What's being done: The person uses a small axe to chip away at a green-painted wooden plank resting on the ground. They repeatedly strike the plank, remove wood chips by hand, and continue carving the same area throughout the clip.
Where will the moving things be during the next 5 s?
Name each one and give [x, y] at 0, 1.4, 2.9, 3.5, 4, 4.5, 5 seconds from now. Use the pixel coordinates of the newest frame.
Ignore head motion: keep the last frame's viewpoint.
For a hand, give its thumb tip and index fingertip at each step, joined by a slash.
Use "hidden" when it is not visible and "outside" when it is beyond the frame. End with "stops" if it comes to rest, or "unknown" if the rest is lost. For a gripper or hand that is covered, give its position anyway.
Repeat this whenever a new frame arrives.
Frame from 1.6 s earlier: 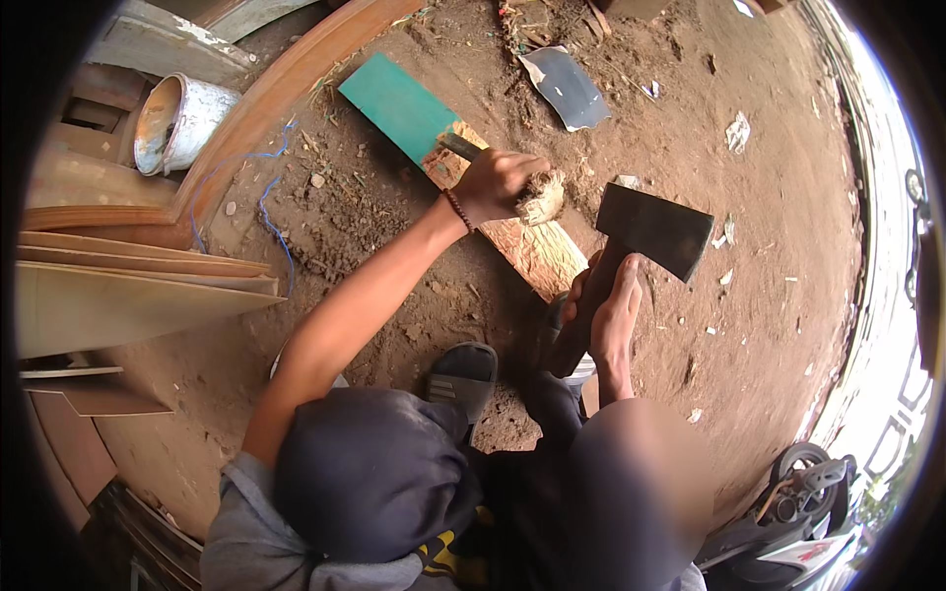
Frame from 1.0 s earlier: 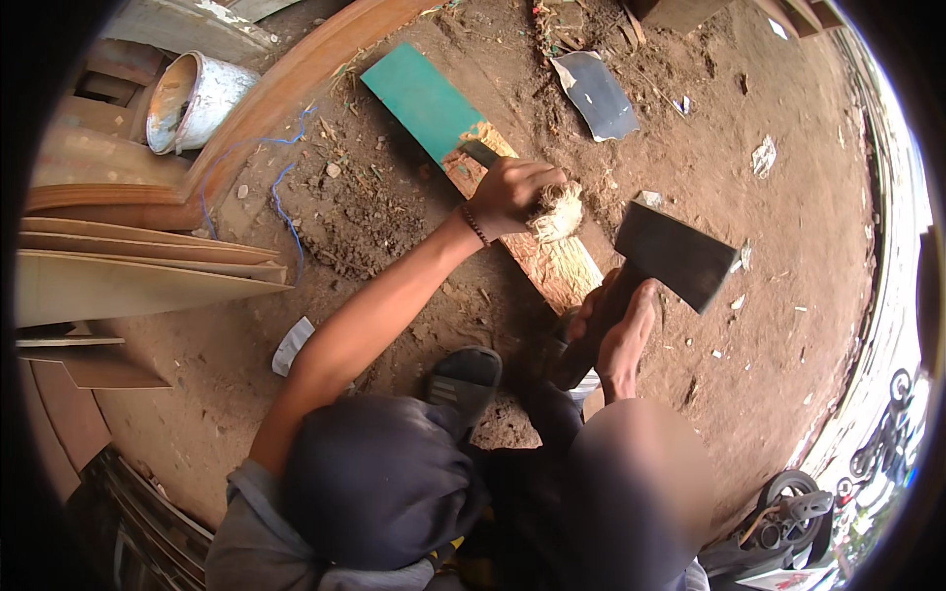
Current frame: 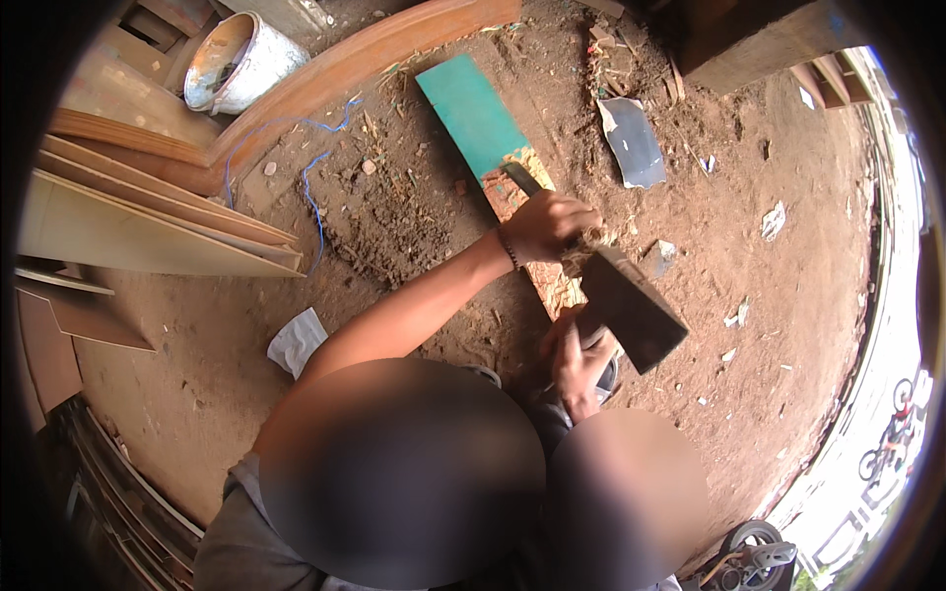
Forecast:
green-painted wooden plank: [513, 180] [513, 180] [513, 180] [513, 180] [513, 180] [527, 188] [525, 201]
chisel with frayed wooden handle: [548, 210] [556, 204] [537, 193] [542, 209] [480, 73] [449, 90] [504, 166]
small axe: [609, 318] [690, 364] [705, 358] [605, 314] [601, 319] [601, 314] [687, 358]
left hand: [596, 246]/[598, 221] [599, 239]/[594, 202] [576, 204]/[560, 201] [585, 240]/[574, 225] [499, 36]/[495, 46] [492, 51]/[476, 65] [519, 179]/[504, 168]
right hand: [568, 313]/[562, 317] [635, 319]/[626, 317] [617, 313]/[611, 316] [569, 314]/[560, 335] [575, 325]/[563, 350] [576, 319]/[569, 339] [669, 366]/[682, 371]

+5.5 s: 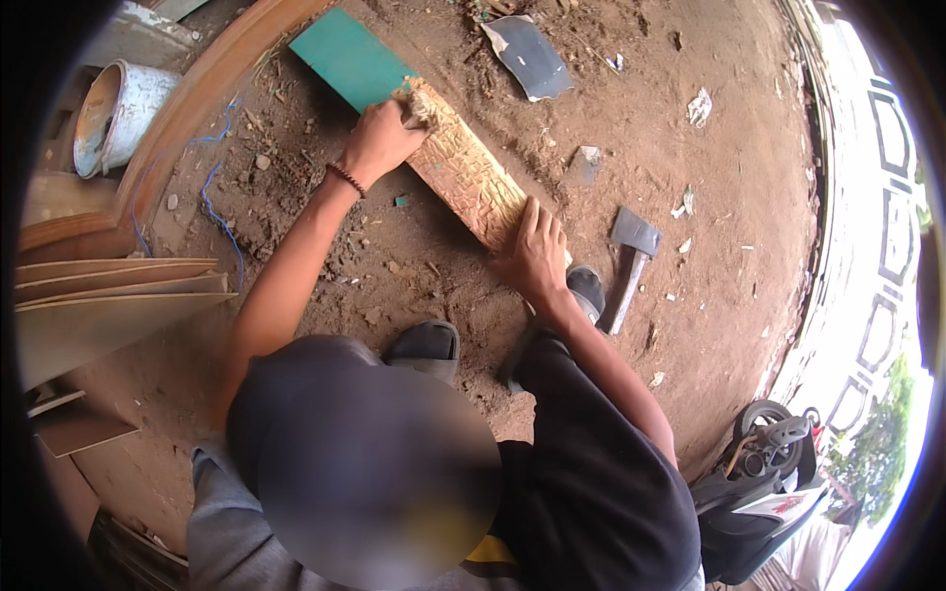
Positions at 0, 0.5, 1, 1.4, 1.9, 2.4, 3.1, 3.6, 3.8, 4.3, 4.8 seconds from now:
green-painted wooden plank: [438, 136] [420, 168] [418, 177] [426, 182] [492, 258] stops
chisel with frayed wooden handle: [402, 124] [332, 197] [355, 205] [366, 209] [439, 302] [354, 204] [466, 184] [462, 175] [459, 180] [460, 171] [474, 177]
small axe: [630, 266] [630, 266] [630, 266] [630, 266] [630, 266] [630, 266] [630, 266] [627, 263] [629, 263] [643, 263] [660, 256]
left hand: [426, 129]/[406, 126] [366, 149]/[360, 165] [389, 158]/[369, 187] [398, 178]/[391, 183] [463, 292]/[457, 274] [405, 182]/[385, 179] [491, 151]/[474, 170] [495, 130]/[477, 149] [492, 136]/[476, 152] [492, 131]/[471, 149] [511, 135]/[491, 155]
right hand: [491, 253]/[536, 198] [463, 277]/[503, 224] [475, 237]/[477, 214] [464, 230]/[474, 221] [531, 332]/[529, 336] [682, 565]/[662, 547] [666, 258]/[647, 289] [600, 305]/[624, 302] [603, 303]/[622, 300] [638, 287]/[630, 288] [656, 260]/[644, 263]

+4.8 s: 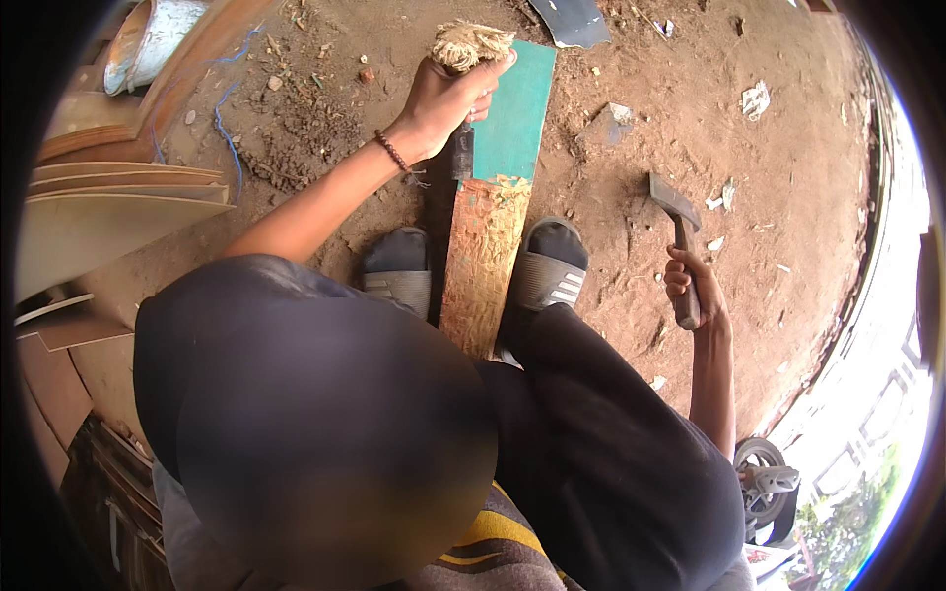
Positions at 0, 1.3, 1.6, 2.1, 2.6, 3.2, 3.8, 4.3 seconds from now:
chisel with frayed wooden handle: [466, 103] [406, 100] [348, 212] [377, 283] [384, 280] stops
small axe: [683, 242] [666, 109] [546, 200] [533, 176] [577, 116] [553, 153] [563, 138] [582, 126]
left hand: [513, 64]/[488, 82] [441, 49]/[402, 77] [392, 184]/[380, 183] [400, 270]/[388, 251] stops
right hand: [678, 247]/[665, 248] [637, 153]/[638, 151] [545, 242]/[557, 225] [541, 206]/[550, 193] [554, 170]/[569, 153] [543, 194]/[556, 173] [547, 164]/[560, 157] [557, 148]/[566, 157]

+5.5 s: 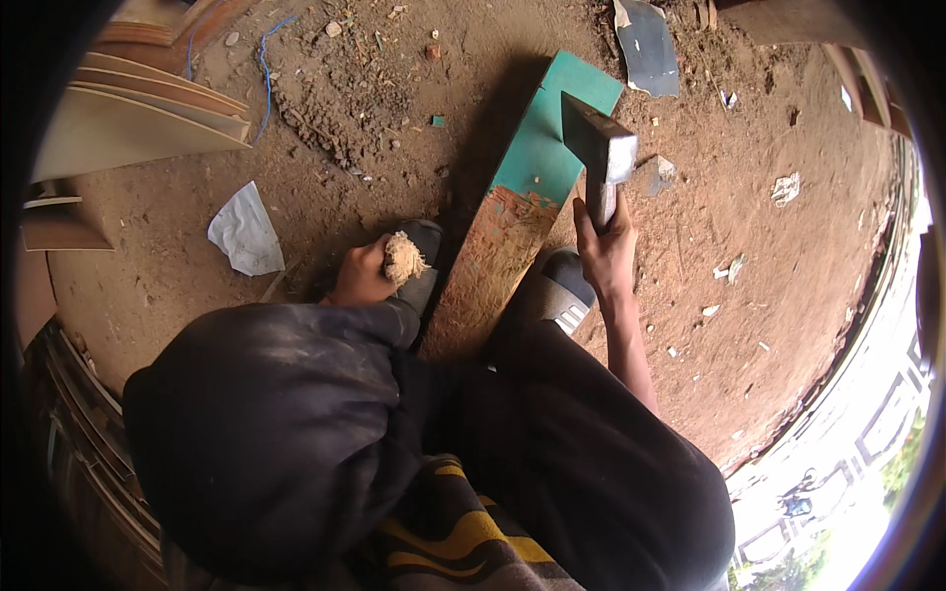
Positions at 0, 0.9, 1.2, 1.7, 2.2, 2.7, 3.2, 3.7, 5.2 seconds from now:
chisel with frayed wooden handle: [387, 266] [387, 266] [388, 267] [388, 270] [388, 272] [392, 272] [394, 271] [394, 271] [378, 235]
small axe: [602, 180] [587, 172] [598, 170] [668, 163] [606, 154] [569, 147] [585, 112] [577, 128] [657, 209]
left hand: [404, 266]/[399, 235] [405, 263]/[399, 236] [404, 265]/[398, 235] [406, 270]/[400, 239] [407, 274]/[400, 241] [405, 278]/[402, 237] [408, 276]/[403, 236] [407, 276]/[402, 237] [420, 228]/[415, 207]
right hand: [582, 203]/[594, 197] [568, 192]/[571, 194] [571, 191]/[574, 198] [628, 170]/[623, 177] [589, 170]/[594, 179] [554, 171]/[570, 174] [561, 146]/[583, 156] [561, 148]/[572, 159] [647, 209]/[644, 225]

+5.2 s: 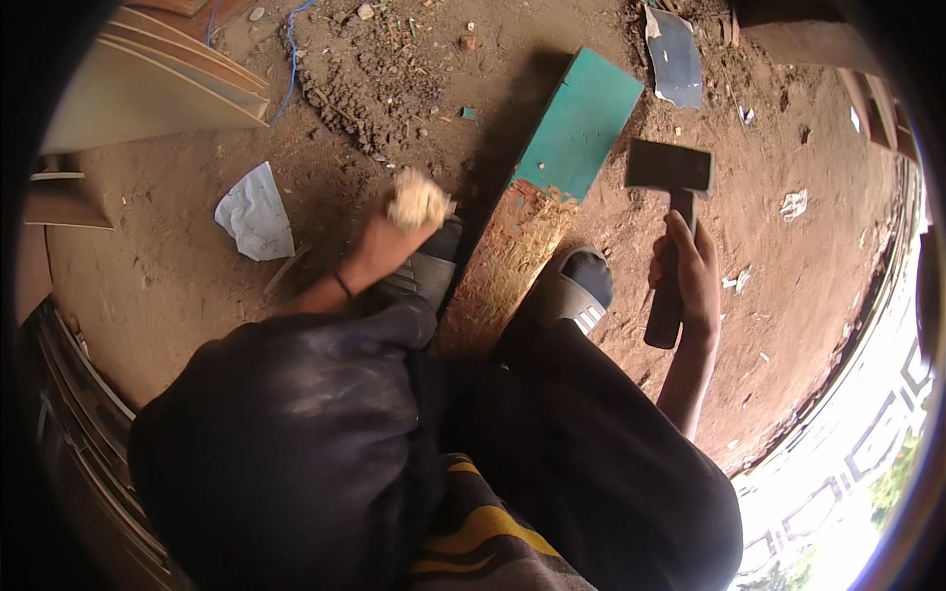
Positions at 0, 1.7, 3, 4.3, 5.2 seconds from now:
chisel with frayed wooden handle: [399, 225] [558, 108] [566, 108] [567, 107] [560, 102]
small axe: [680, 216] [827, 176] [679, 135] [808, 79] [804, 42]
left hand: [443, 220]/[439, 198] [612, 77]/[579, 94] [618, 85]/[608, 90] [618, 80]/[594, 96] [613, 71]/[583, 92]
right hand: [671, 215]/[666, 231] [824, 191]/[817, 176] [673, 159]/[683, 168] [788, 43]/[774, 44] outside

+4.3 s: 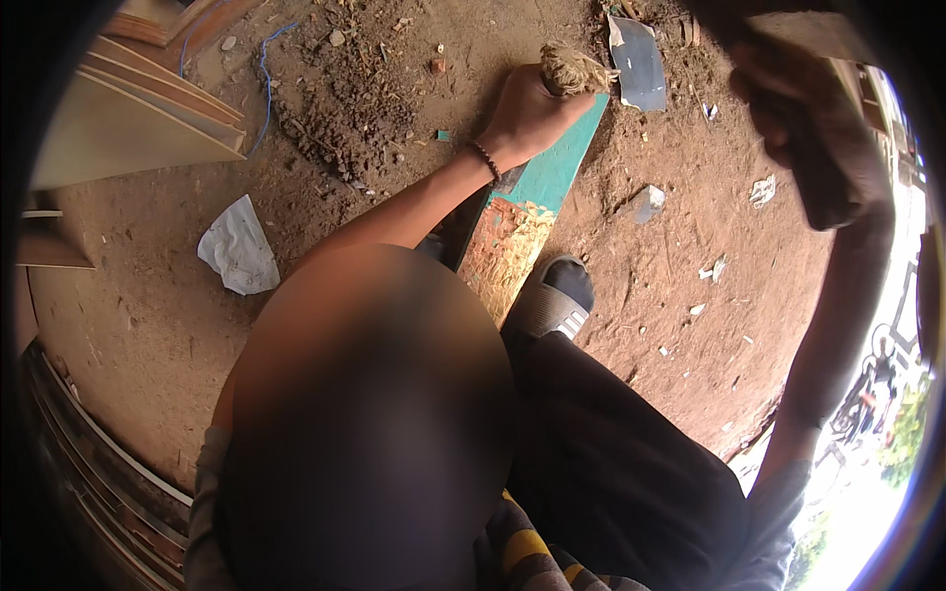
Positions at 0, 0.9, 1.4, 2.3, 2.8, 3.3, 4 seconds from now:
small axe: [769, 81] [766, 48] [719, 48] [644, 59] [637, 63] [734, 68] [656, 83]
left hand: [586, 94]/[564, 112] [580, 86]/[553, 108] [576, 85]/[546, 103] [568, 78]/[536, 88] [572, 84]/[537, 86] [587, 103]/[554, 109] [583, 104]/[553, 111]
right hand: [750, 50]/[736, 50] outside unknown

